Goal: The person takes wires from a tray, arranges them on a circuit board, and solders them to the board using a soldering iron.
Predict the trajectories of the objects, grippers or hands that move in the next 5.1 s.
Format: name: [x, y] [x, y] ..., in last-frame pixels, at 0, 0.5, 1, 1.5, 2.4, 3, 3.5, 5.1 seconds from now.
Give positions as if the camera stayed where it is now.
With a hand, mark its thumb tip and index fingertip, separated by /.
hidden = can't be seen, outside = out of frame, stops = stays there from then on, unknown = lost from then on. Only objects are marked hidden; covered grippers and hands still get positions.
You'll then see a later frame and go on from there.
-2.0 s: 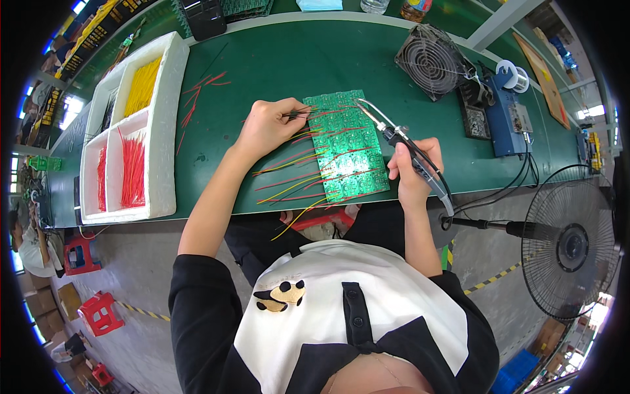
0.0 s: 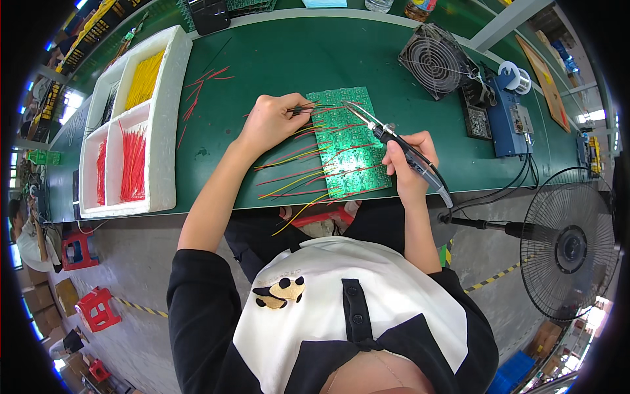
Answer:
soldering iron with solder feed tube: [402, 150] [428, 154] [425, 155] [415, 159] [391, 171] [388, 175] [385, 174] [450, 155]
bunch of black wires: [303, 108] [290, 107] [283, 129] [298, 130] [306, 128] stops
left hand: [307, 111]/[309, 105] [299, 100]/[298, 91] [291, 129]/[285, 126] [302, 132]/[301, 127] unknown
right hand: [389, 143]/[399, 143] [423, 152]/[429, 155] [419, 150]/[424, 155] [406, 158]/[417, 159] [380, 171]/[391, 168] [375, 175]/[389, 170] [372, 176]/[386, 171] [452, 145]/[453, 160]

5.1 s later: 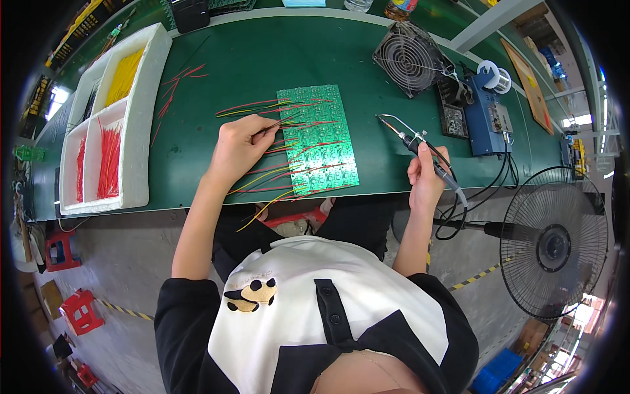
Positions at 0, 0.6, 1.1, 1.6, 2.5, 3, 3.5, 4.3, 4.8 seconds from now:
soldering iron with solder feed tube: [423, 153] [396, 159] [364, 166] [362, 165] [430, 164] [432, 161] [425, 157] [370, 173] [363, 171]
green circuit board with wires: [318, 139] [318, 139] [318, 139] [318, 139] [318, 139] [317, 135] [321, 116] [318, 110] [318, 110]
bunch of black wires: [278, 124] [279, 124] [281, 124] [282, 124] [218, 119] [328, 188] [315, 159] [295, 116] [294, 118]
left hand: [274, 131]/[274, 123] [274, 131]/[275, 123] [275, 130]/[275, 123] [276, 130]/[276, 124] [219, 126]/[221, 124] [311, 198]/[315, 190] [294, 148]/[293, 142] [287, 123]/[286, 116] [286, 127]/[287, 118]
right hand: [425, 143]/[426, 158] [394, 157]/[402, 162] [353, 165]/[365, 163] [350, 164]/[362, 163] [435, 163]/[435, 171] [435, 160]/[434, 166] [427, 155]/[429, 160] [357, 175]/[373, 169] [348, 169]/[361, 166]

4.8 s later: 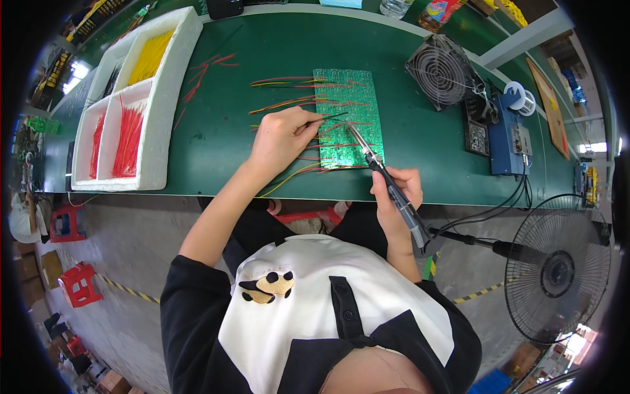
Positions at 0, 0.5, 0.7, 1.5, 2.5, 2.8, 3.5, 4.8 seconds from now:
soldering iron with solder feed tube: [387, 178] [384, 176] [383, 175] [424, 181] [434, 175] [423, 180] [388, 183] [380, 189]
left hand: [315, 126]/[317, 117] [316, 127]/[318, 118] [317, 126]/[318, 118] [317, 124]/[317, 117] [327, 152]/[320, 145] [312, 129]/[308, 124] [318, 134]/[315, 129] [318, 133]/[314, 128]
right hand: [373, 175]/[386, 173] [372, 173]/[385, 172] [372, 173]/[384, 171] [422, 185]/[432, 185] [429, 171]/[435, 174] [416, 180]/[426, 180] [378, 181]/[390, 179] [372, 188]/[387, 184]

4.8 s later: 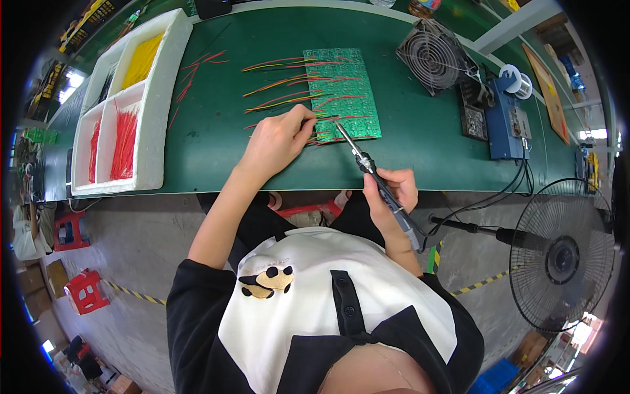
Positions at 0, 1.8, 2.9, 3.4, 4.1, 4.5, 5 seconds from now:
soldering iron with solder feed tube: [376, 177] [430, 166] [384, 169] [385, 168] [398, 172] [441, 178] [447, 170]
bunch of black wires: [319, 118] [313, 119] [326, 119] [326, 119] [326, 118] [282, 132] [302, 130]
left hand: [311, 124]/[307, 119] [309, 123]/[310, 117] [313, 135]/[317, 120] [309, 134]/[316, 120] [309, 132]/[317, 119] [285, 143]/[277, 136] [322, 150]/[314, 152]
right hand: [367, 176]/[382, 171] [426, 166]/[434, 170] [371, 171]/[387, 167] [375, 168]/[389, 164] [391, 174]/[405, 170] [439, 178]/[445, 183] [447, 168]/[449, 171]

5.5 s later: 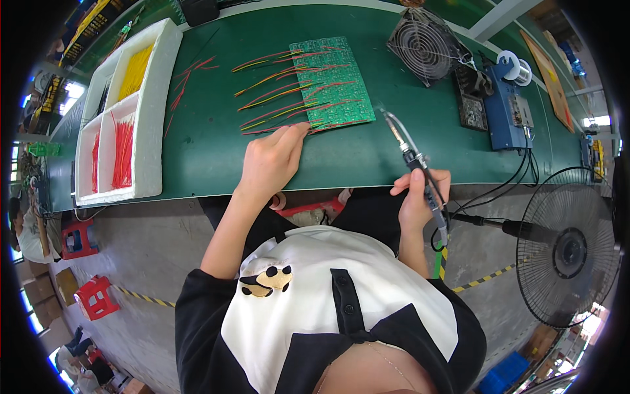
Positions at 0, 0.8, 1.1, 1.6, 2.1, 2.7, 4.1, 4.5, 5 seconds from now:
soldering iron with solder feed tube: [419, 170] [393, 170] [391, 170] [391, 169] [390, 170] [394, 174] [393, 170] [389, 172] [398, 172]
bunch of black wires: [313, 128] [326, 127] stops
right hand: [415, 173]/[424, 173] [387, 169]/[397, 169] [386, 169]/[397, 169] [385, 167]/[397, 169] [384, 169]/[396, 171] [389, 172]/[400, 174] [387, 168]/[399, 170] [383, 170]/[396, 171] [394, 171]/[405, 172]

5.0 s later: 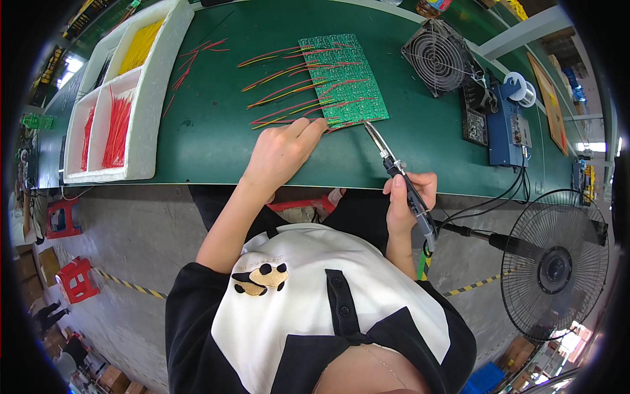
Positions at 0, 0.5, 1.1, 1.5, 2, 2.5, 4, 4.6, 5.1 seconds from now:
soldering iron with solder feed tube: [400, 177] [417, 173] [438, 165] [432, 157] [439, 160] [435, 158] [438, 163] [434, 161] [438, 167]
bunch of yellow wires: hidden hidden hidden hidden hidden hidden [127, 17] [93, 8] hidden
left hand: [317, 134]/[320, 125] [316, 133]/[320, 125] [295, 152]/[301, 144] [295, 167]/[299, 159] [137, 97]/[138, 92] [119, 60]/[115, 63] [128, 26]/[133, 25] [99, 18]/[101, 15] [105, 8]/[107, 7]
right hand: [396, 176]/[407, 177] [416, 170]/[423, 173] [437, 160]/[442, 165] [435, 157]/[437, 162] [440, 155]/[440, 161] [435, 154]/[436, 160] [438, 155]/[439, 161] stops

